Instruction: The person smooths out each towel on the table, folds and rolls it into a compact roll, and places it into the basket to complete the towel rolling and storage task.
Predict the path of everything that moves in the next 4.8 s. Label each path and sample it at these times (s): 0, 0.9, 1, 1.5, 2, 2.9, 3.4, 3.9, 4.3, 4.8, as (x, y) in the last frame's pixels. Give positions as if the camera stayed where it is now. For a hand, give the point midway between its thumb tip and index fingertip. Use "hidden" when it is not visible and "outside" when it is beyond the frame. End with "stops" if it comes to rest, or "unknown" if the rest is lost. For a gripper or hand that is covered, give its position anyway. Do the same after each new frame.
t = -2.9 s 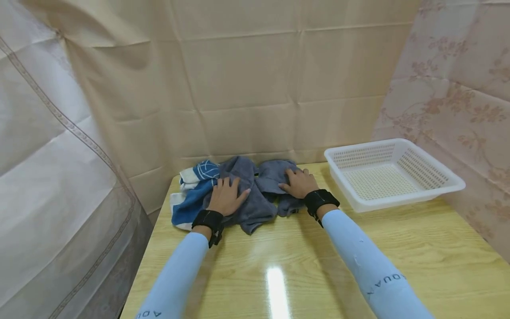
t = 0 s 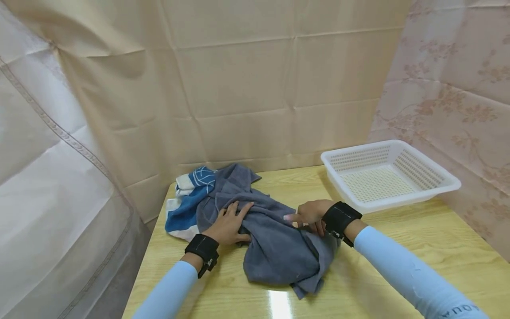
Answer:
dark gray towel: (280, 245) (289, 231) (288, 241) (280, 243) (283, 244) (268, 240) (264, 239) (262, 239) (260, 236) (265, 239)
left hand: (254, 220) (259, 230) (260, 215) (240, 204) (251, 195) (204, 206) (191, 201) (177, 197) (157, 191) (166, 184)

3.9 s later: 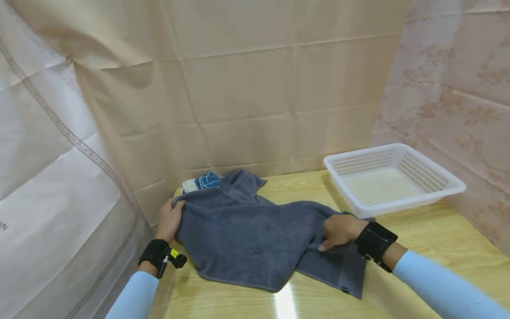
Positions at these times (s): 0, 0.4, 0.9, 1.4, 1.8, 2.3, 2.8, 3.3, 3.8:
dark gray towel: (265, 241) (262, 237) (267, 241) (264, 240) (261, 241) (257, 242) (281, 236) (279, 235) hidden
left hand: (183, 200) (164, 194) (173, 187) (180, 194) (152, 201) (172, 202) (205, 200) (205, 196) unknown

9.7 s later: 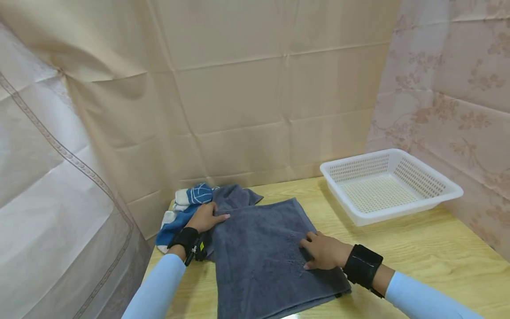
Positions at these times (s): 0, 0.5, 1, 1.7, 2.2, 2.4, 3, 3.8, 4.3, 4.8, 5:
dark gray towel: (271, 255) (274, 254) (274, 255) (285, 241) (303, 257) (302, 256) (303, 250) (303, 254) stops
left hand: (224, 215) (221, 213) (224, 214) (252, 180) unknown

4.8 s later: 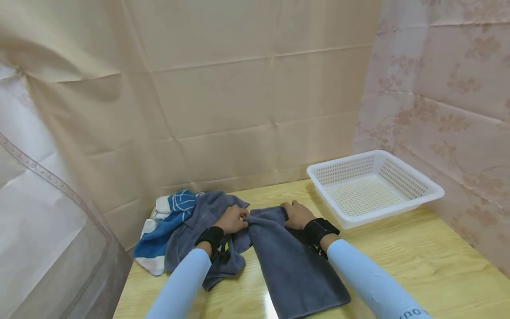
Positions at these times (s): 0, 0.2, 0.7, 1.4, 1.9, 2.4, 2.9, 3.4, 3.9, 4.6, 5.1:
dark gray towel: (293, 261) (292, 261) (292, 259) (294, 257) (289, 259) (283, 262) (285, 264) (285, 264) (286, 264) stops
left hand: (249, 221) (245, 212) (255, 214) (263, 214) (256, 215) (250, 217) (258, 223) (259, 223) (259, 223) (258, 225) (257, 227)
right hand: (284, 214) (286, 220) (285, 205) (284, 203) (283, 213) (287, 213) (293, 215) (289, 222) (290, 220) (290, 223) (294, 222)

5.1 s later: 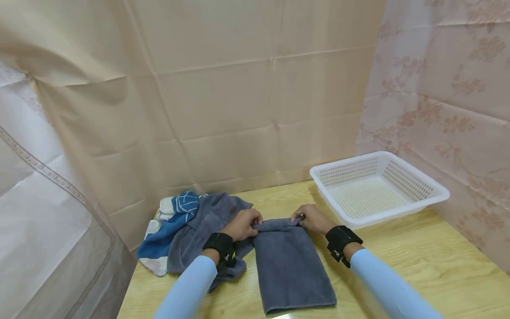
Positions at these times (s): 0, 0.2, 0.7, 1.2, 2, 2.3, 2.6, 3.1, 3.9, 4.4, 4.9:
dark gray towel: (291, 262) (291, 263) (292, 264) (290, 260) (284, 248) (286, 248) (287, 250) stops

